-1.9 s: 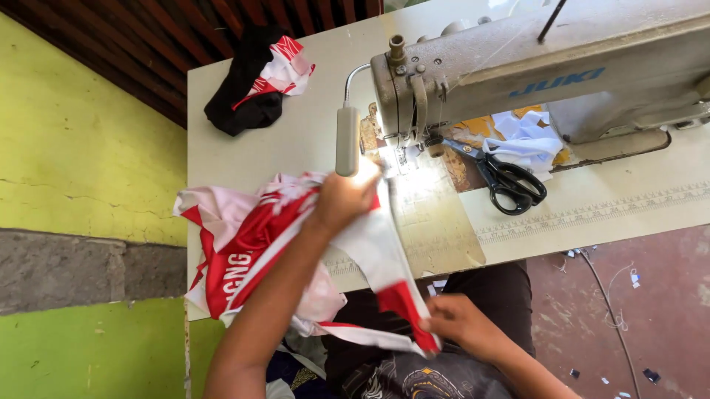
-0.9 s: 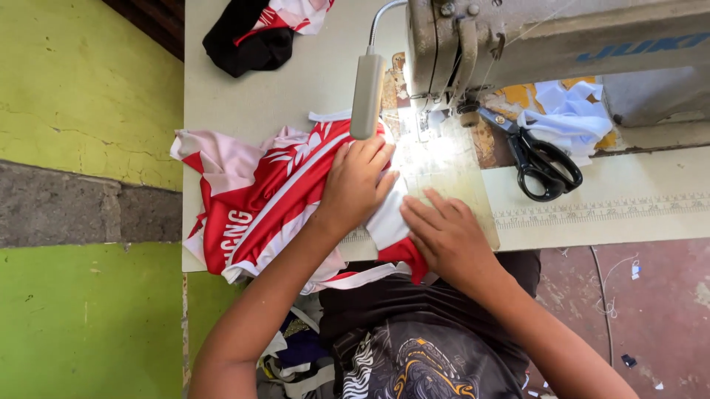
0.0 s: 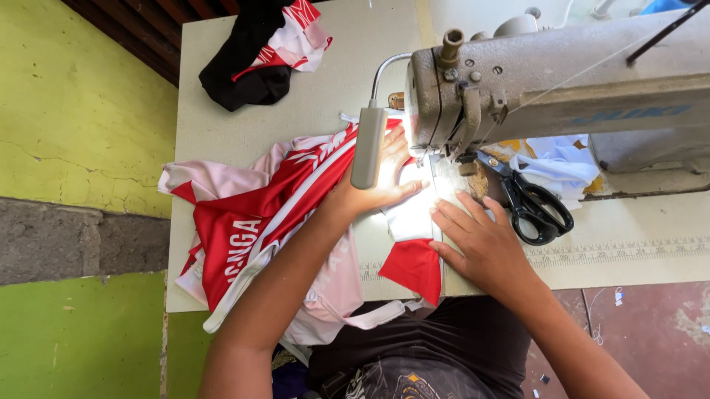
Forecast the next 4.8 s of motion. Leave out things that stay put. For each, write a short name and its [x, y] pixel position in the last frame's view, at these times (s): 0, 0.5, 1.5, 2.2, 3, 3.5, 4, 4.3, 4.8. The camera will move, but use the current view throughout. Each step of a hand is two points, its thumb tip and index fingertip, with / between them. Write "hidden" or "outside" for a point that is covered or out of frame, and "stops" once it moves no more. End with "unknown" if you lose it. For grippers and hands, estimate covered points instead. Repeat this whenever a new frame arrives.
left hand: [422, 186]/[419, 145] [423, 187]/[421, 144] [429, 186]/[413, 126] [422, 183]/[407, 122] [420, 184]/[408, 127] [423, 182]/[398, 145] [413, 238]/[410, 207] [414, 238]/[411, 211] [425, 231]/[419, 203]
right hand: [432, 245]/[433, 214] [431, 244]/[432, 212] [436, 157]/[435, 143] [654, 200]/[668, 176] [635, 203]/[676, 178] [435, 265]/[429, 251] [440, 272]/[435, 253] stops

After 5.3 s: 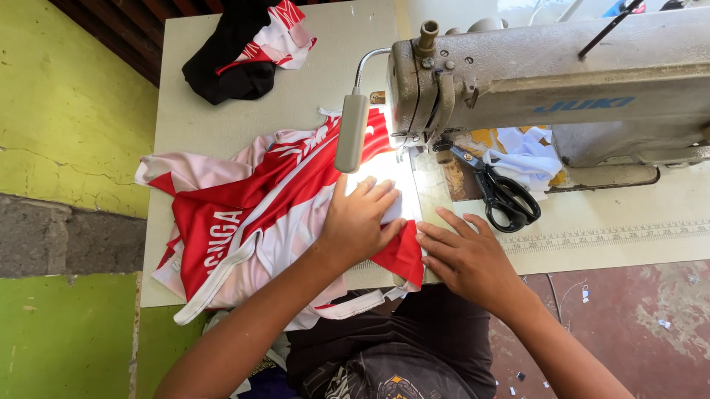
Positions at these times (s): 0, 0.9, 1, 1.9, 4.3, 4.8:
red and white jersey: [268, 222] [267, 219] [269, 219] [272, 212] [267, 210] [247, 207]
left hand: [403, 220]/[400, 194] [395, 187]/[392, 159] [394, 183]/[391, 156] [389, 161]/[392, 131] [402, 179]/[388, 143] [345, 146]/[345, 109]
right hand: [421, 260]/[415, 239] [418, 223]/[411, 204] [417, 220]/[411, 202] [417, 194]/[409, 179] unknown

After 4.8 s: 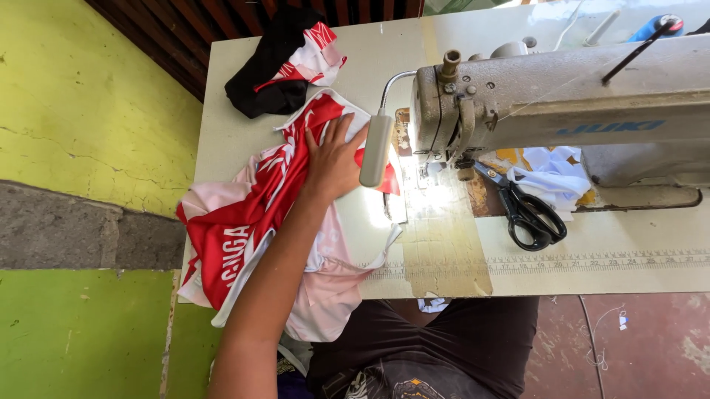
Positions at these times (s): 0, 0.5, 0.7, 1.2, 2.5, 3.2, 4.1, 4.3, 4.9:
red and white jersey: [277, 216] [276, 226] [273, 237] [281, 238] stops
black scissors: [519, 204] [519, 204] [519, 204] [511, 238] [474, 288] [449, 298] [477, 288] [474, 288] [473, 272]
left hand: [372, 161]/[373, 126] [383, 213]/[373, 169] [386, 264]/[378, 202] [392, 219]/[387, 222] [374, 220]/[401, 200] [376, 240]/[369, 232] [382, 219]/[379, 224] [394, 209]/[389, 208] [391, 210]/[384, 212]

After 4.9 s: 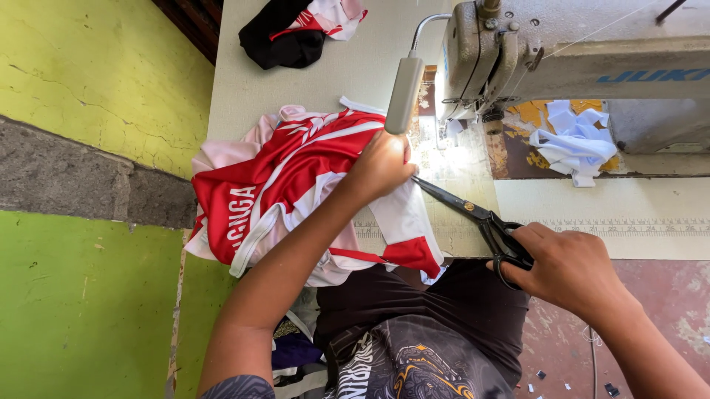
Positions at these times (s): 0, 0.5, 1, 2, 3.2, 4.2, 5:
black scissors: [490, 225] [491, 222] [481, 211] [479, 212] [481, 216] [480, 244] [484, 244]
left hand: [408, 164]/[401, 165] [403, 162]/[389, 157] [403, 162]/[394, 160] [406, 154]/[403, 162] [399, 152]/[400, 154] [383, 143]/[420, 124] [383, 189]/[371, 195]
right hand: [499, 267]/[520, 241] [497, 264]/[521, 239] [496, 248]/[516, 230] [493, 247]/[511, 234] [494, 252]/[508, 230] [492, 286]/[506, 262] [491, 287]/[510, 271]

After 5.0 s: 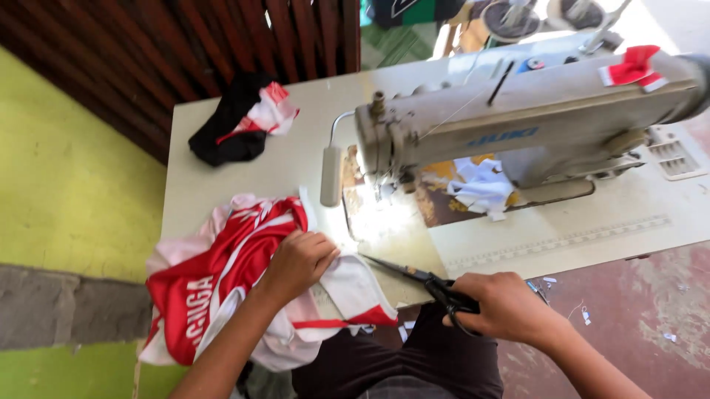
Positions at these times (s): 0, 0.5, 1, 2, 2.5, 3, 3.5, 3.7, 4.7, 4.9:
black scissors: [433, 284] [443, 286] [437, 275] [428, 294] [467, 288] [551, 210] [524, 204] [529, 209] stops
left hand: [335, 252]/[325, 259] [325, 232]/[315, 244] [322, 231]/[315, 239] [169, 215]/[182, 223] [282, 246]/[303, 225] [307, 240]/[303, 243] [350, 234]/[368, 221] [363, 238]/[380, 220] outside [214, 379]/[210, 374]
right hand: [448, 323]/[461, 304] [456, 326]/[471, 305] [453, 314]/[464, 290] [452, 333]/[456, 303] [485, 334]/[491, 297] [549, 241]/[552, 230] [544, 233]/[550, 210] [533, 248]/[538, 225] [358, 380]/[351, 372] [326, 373]/[316, 371]

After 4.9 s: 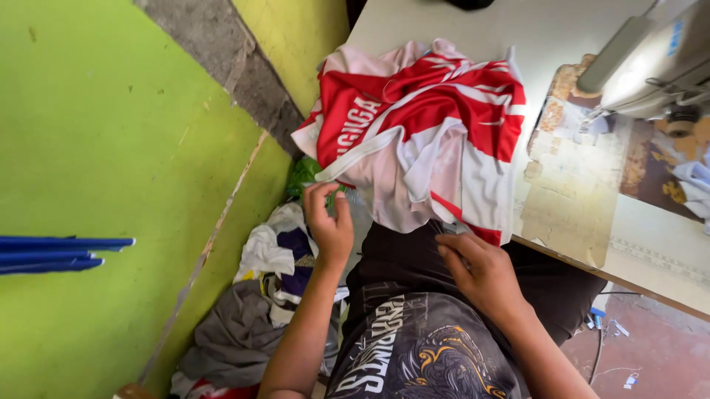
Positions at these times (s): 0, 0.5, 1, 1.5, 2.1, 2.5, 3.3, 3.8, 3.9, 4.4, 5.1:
red and white jersey: [413, 131] [415, 132] [435, 39] [407, 138] [419, 134] [433, 129] [412, 150] [417, 143] [414, 140] [429, 138] [447, 135]
left hand: [339, 192]/[338, 185] [357, 126]/[368, 105] outside [495, 231]/[501, 226] [517, 120]/[535, 116] [513, 87]/[516, 96] [436, 156]/[460, 150] [401, 132]/[407, 132] [411, 133]/[421, 132] [437, 121]/[448, 115] [494, 160]/[476, 181]
right hand: [440, 248]/[433, 240] [500, 172]/[498, 153] outside [573, 234]/[565, 222] [512, 201]/[521, 210] [531, 210]/[540, 213] [503, 238]/[504, 217] [511, 237]/[514, 220] [498, 244]/[503, 219] [530, 225]/[519, 220] [535, 217]/[519, 220]

